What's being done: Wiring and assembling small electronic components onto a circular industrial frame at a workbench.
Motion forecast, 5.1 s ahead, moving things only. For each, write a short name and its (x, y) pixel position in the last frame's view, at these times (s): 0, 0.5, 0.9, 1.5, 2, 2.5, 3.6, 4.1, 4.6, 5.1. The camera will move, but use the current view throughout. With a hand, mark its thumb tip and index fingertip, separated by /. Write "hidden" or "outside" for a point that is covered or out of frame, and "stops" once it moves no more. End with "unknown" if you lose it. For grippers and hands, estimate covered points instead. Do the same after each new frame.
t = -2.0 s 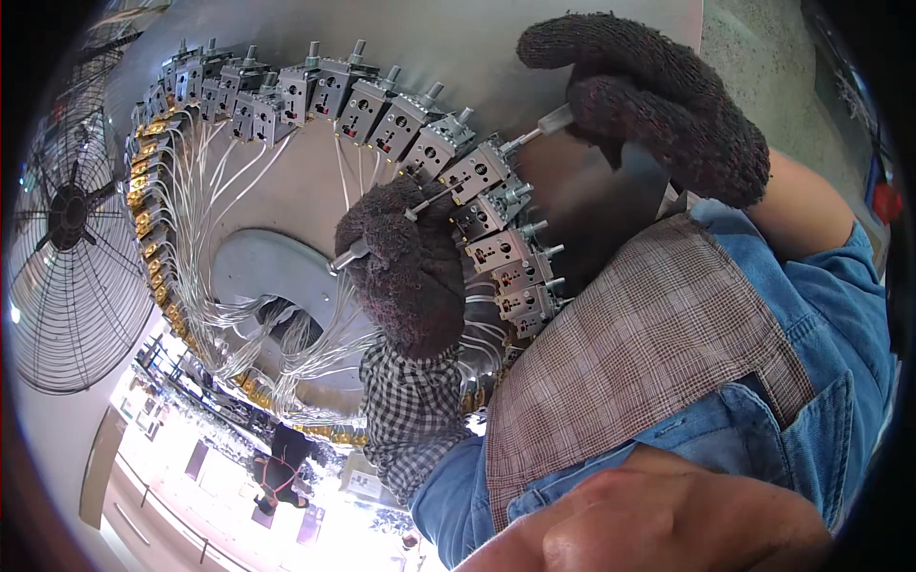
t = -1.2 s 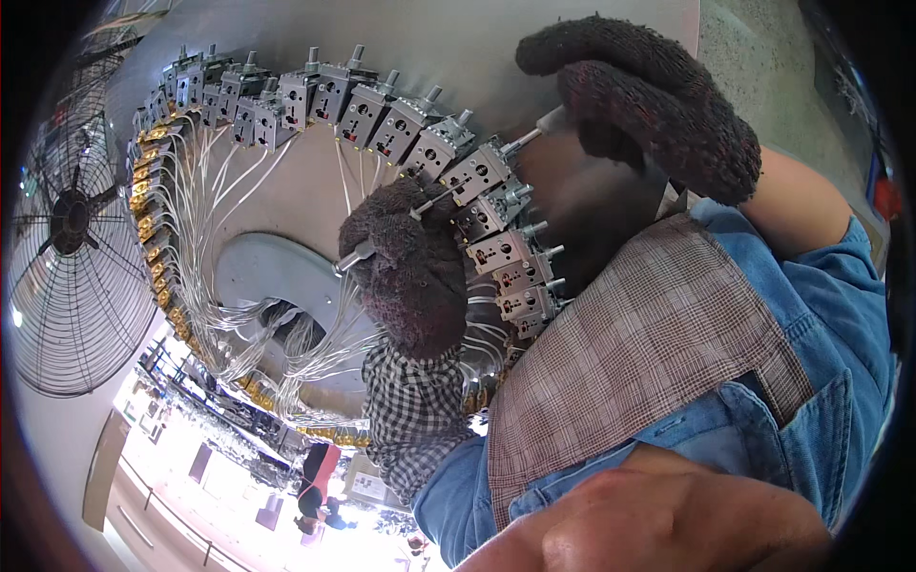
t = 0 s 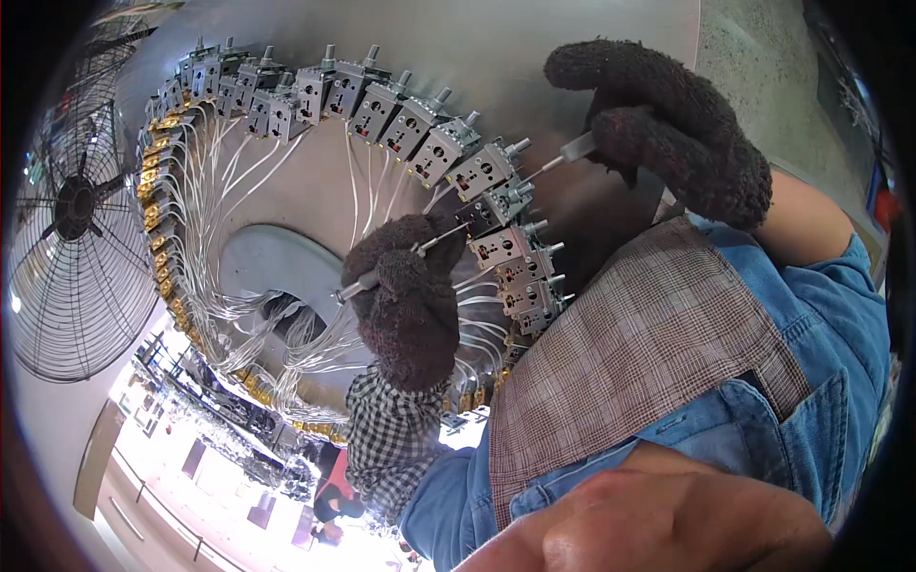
slim metal screwdriver with a collar: (401, 260) (406, 258) (406, 254) (406, 252) (412, 249) (409, 247) (409, 246) (403, 246) (398, 232) (321, 181)
small screwdriver with a pale handle: (572, 150) (551, 178) (553, 170) (547, 170) (547, 170) (555, 169) (555, 166) (542, 171) (537, 168) (383, 100)
left hand: (391, 269)/(398, 231) (389, 264)/(402, 233) (397, 252)/(412, 218) (397, 243)/(416, 206) (425, 250)/(430, 215) (400, 247)/(415, 217) (417, 241)/(431, 211) (404, 240)/(419, 206) (385, 229)/(400, 198) (312, 173)/(331, 143)
right hand: (613, 132)/(567, 77) (596, 175)/(547, 100) (598, 161)/(548, 99) (584, 147)/(538, 99) (578, 147)/(529, 109) (593, 155)/(546, 111) (595, 155)/(550, 129) (584, 152)/(535, 93) (585, 158)/(533, 110) (405, 67)/(373, 54)

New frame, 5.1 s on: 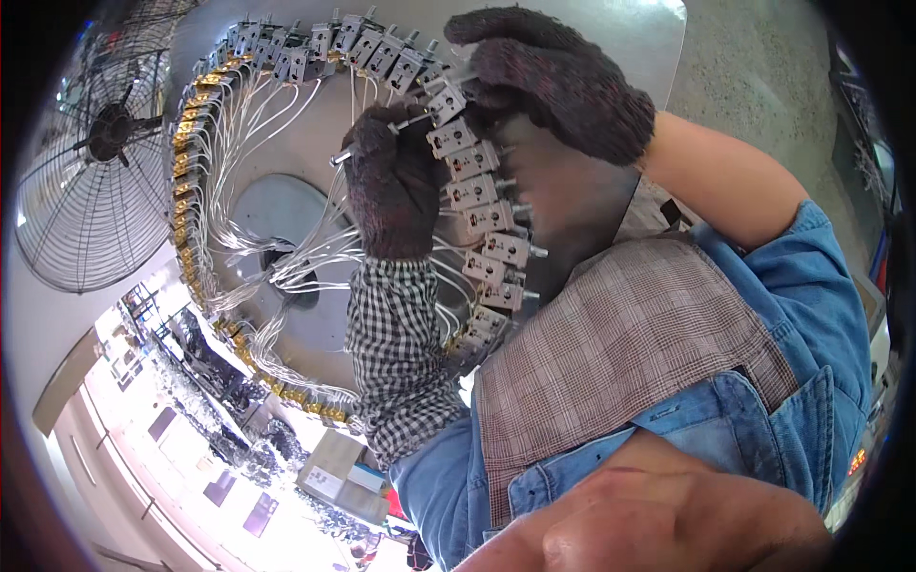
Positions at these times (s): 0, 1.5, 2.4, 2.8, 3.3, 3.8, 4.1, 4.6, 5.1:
small screwdriver with a pale handle: (461, 74) (541, 41) (533, 43) (538, 49) (537, 50) (534, 44) (533, 42) (530, 40) (524, 31)
right hand: (490, 50)/(459, 36) (570, 22)/(541, 3) (564, 21)/(526, 8) (582, 28)/(542, 7) (568, 21)/(534, 9) (563, 18)/(532, 2) (550, 7)/(523, 3) (553, 7)/(524, 4) (554, 1)/outside

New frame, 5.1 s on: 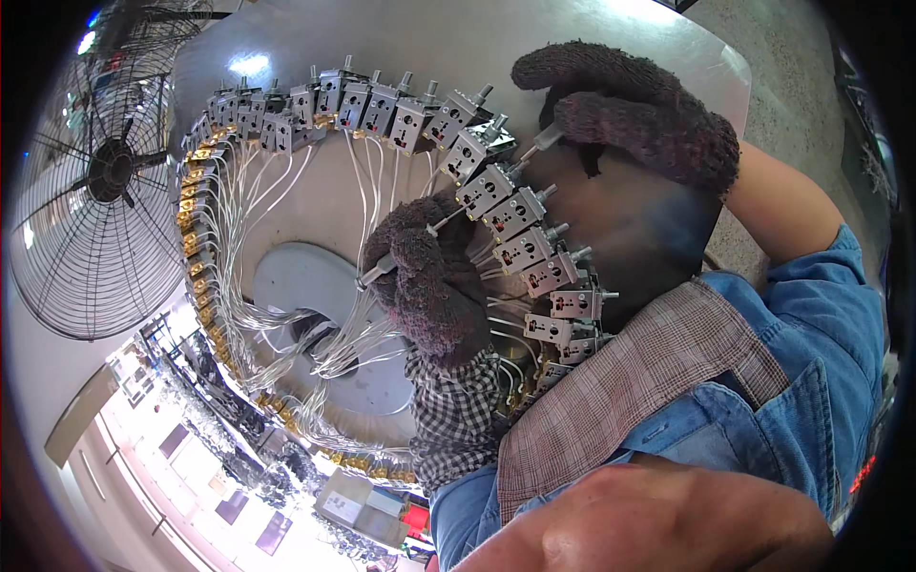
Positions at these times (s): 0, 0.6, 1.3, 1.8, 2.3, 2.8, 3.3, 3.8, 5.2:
slim metal screwdriver with a collar: (412, 246) (410, 244) (413, 240) (409, 243) (409, 243) (426, 275) (437, 260) (437, 256) (441, 249)
small screwdriver with a pale handle: (545, 139) (545, 138) (550, 138) (548, 137) (546, 139) (600, 159) (590, 172) (589, 164) (590, 160)
left hand: (407, 240)/(410, 215) (400, 236)/(408, 209) (402, 235)/(412, 208) (401, 238)/(413, 210) (407, 243)/(413, 209) (419, 276)/(422, 243) (431, 268)/(438, 228) (433, 257)/(434, 222) (442, 249)/(436, 216)
right hand: (577, 108)/(535, 86) (563, 97)/(534, 90) (568, 97)/(540, 96) (560, 94)/(542, 103) (571, 102)/(534, 80) (632, 132)/(598, 107) (624, 152)/(588, 117) (623, 154)/(589, 128) (607, 114)/(581, 115)

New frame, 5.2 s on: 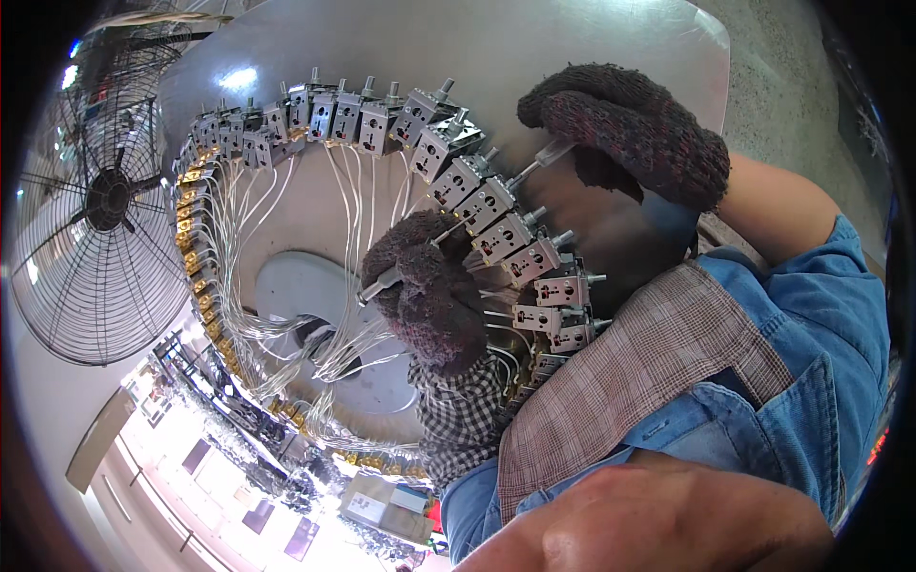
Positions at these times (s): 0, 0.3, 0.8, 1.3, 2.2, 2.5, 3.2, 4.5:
small screwdriver with a pale handle: (548, 154) (549, 152) (556, 152) (552, 148) (555, 146) (553, 142) stops
right hand: (559, 108)/(535, 112) (561, 106)/(536, 105) (572, 126)/(543, 112) (570, 106)/(545, 114) (576, 113)/(551, 111) (572, 118)/(539, 96) (569, 94)/(544, 96) (572, 90)/(549, 102)

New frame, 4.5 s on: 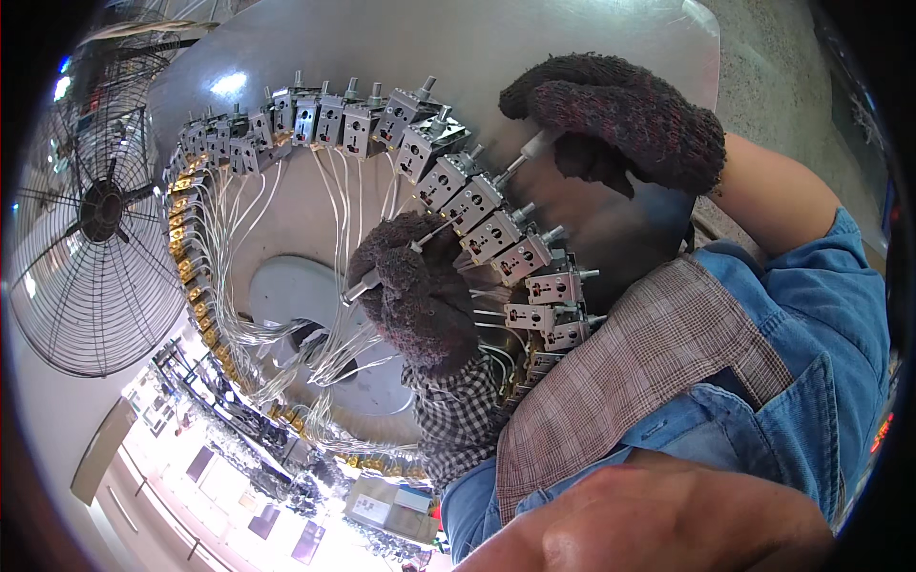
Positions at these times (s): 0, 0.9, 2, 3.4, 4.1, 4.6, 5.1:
slim metal screwdriver with a collar: (398, 259) (398, 281) (404, 279) (402, 273) stops
small screwdriver with a pale handle: (534, 147) (564, 151) (544, 191) (538, 184) stops
left hand: (391, 262)/(388, 228) (392, 287)/(388, 249) (387, 281)/(393, 247) (400, 273)/(390, 238) stops
right hand: (544, 98)/(522, 110) (590, 123)/(556, 101) (575, 169)/(540, 133) (568, 172)/(532, 139) (553, 134)/(532, 145) (555, 161)/(524, 132) (553, 143)/(529, 141)

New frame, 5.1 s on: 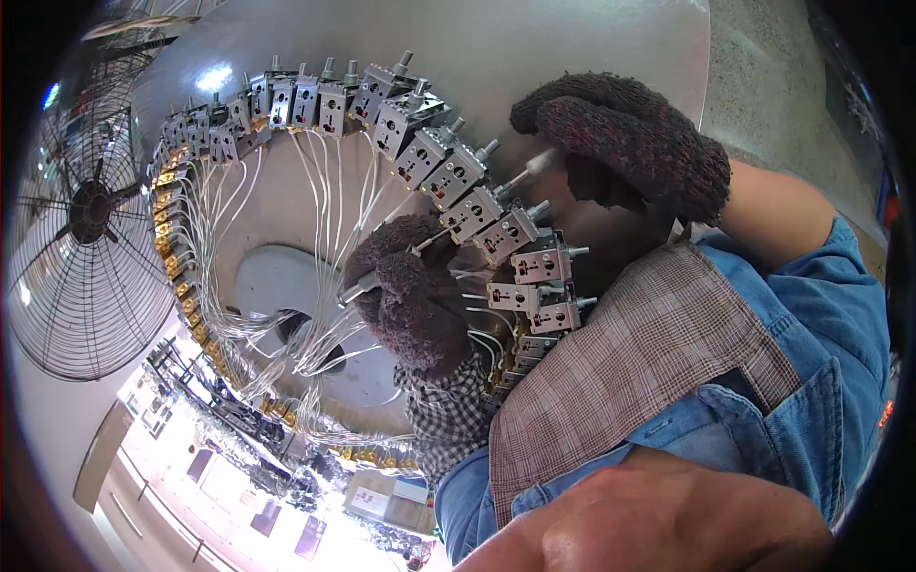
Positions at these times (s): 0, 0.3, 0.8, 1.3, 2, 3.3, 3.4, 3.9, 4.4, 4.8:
slim metal screwdriver with a collar: (395, 263) (396, 265) (412, 284) (416, 277) stops
small screwdriver with a pale handle: (540, 163) (541, 164) (585, 169) (567, 188) (565, 182) (562, 183) (563, 181) (561, 184) (590, 175) (597, 181)
left hand: (387, 263)/(381, 230) (389, 268)/(381, 234) (409, 295)/(405, 251) (406, 287)/(407, 247) (416, 289)/(410, 250) (411, 283)/(408, 253) (418, 284)/(407, 246) (416, 279)/(406, 249) (412, 294)/(410, 248) (414, 288)/(407, 241)
right hand: (561, 125)/(533, 125) (558, 119)/(528, 111) (610, 145)/(574, 110) (602, 183)/(563, 132) (593, 199)/(568, 160) (591, 160)/(551, 117) (593, 169)/(551, 130) (586, 160)/(557, 141) (617, 166)/(584, 129) (631, 179)/(606, 133)

